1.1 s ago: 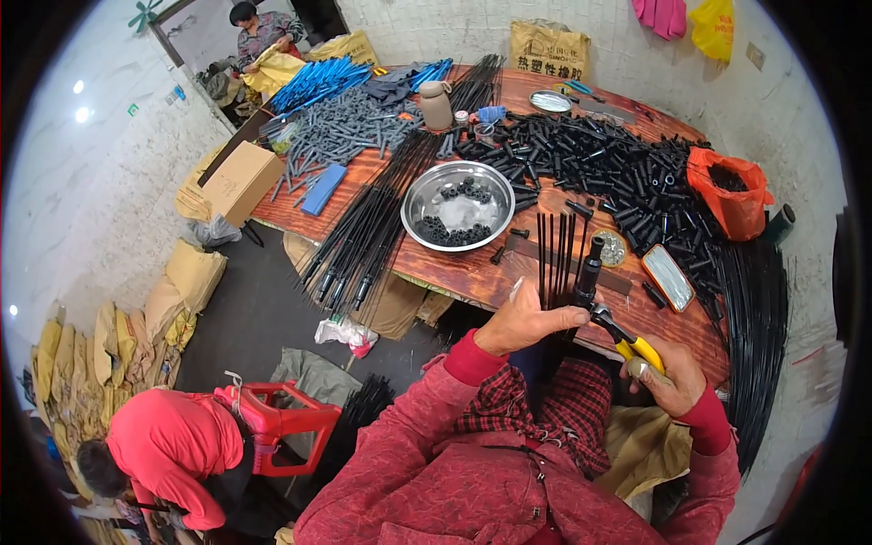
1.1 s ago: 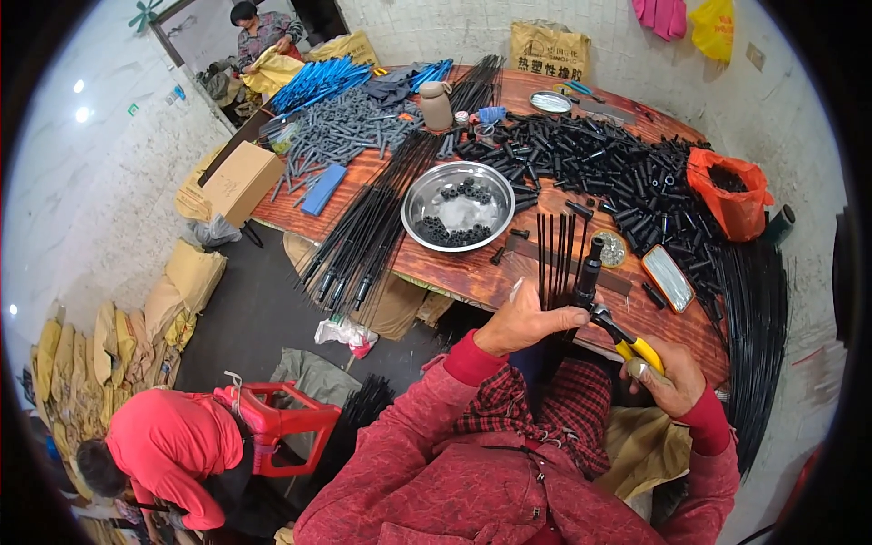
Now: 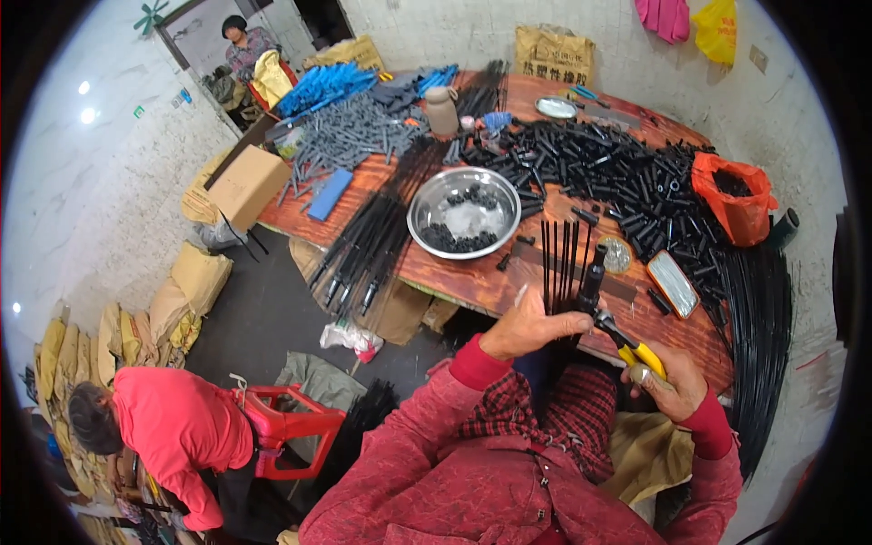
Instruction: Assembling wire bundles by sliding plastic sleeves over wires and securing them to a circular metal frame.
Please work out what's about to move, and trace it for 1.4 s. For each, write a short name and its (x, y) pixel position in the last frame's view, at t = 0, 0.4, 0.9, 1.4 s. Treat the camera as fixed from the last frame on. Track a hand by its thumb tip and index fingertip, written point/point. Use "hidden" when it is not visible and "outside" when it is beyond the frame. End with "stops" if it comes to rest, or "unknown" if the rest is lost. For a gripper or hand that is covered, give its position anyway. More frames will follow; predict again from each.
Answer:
black wire bundle with plastic sleeve: (570, 278) (572, 282) (589, 291) (589, 291)
left hand: (591, 321)/(598, 303) (591, 320)/(599, 301) (466, 183)/(485, 137) outside

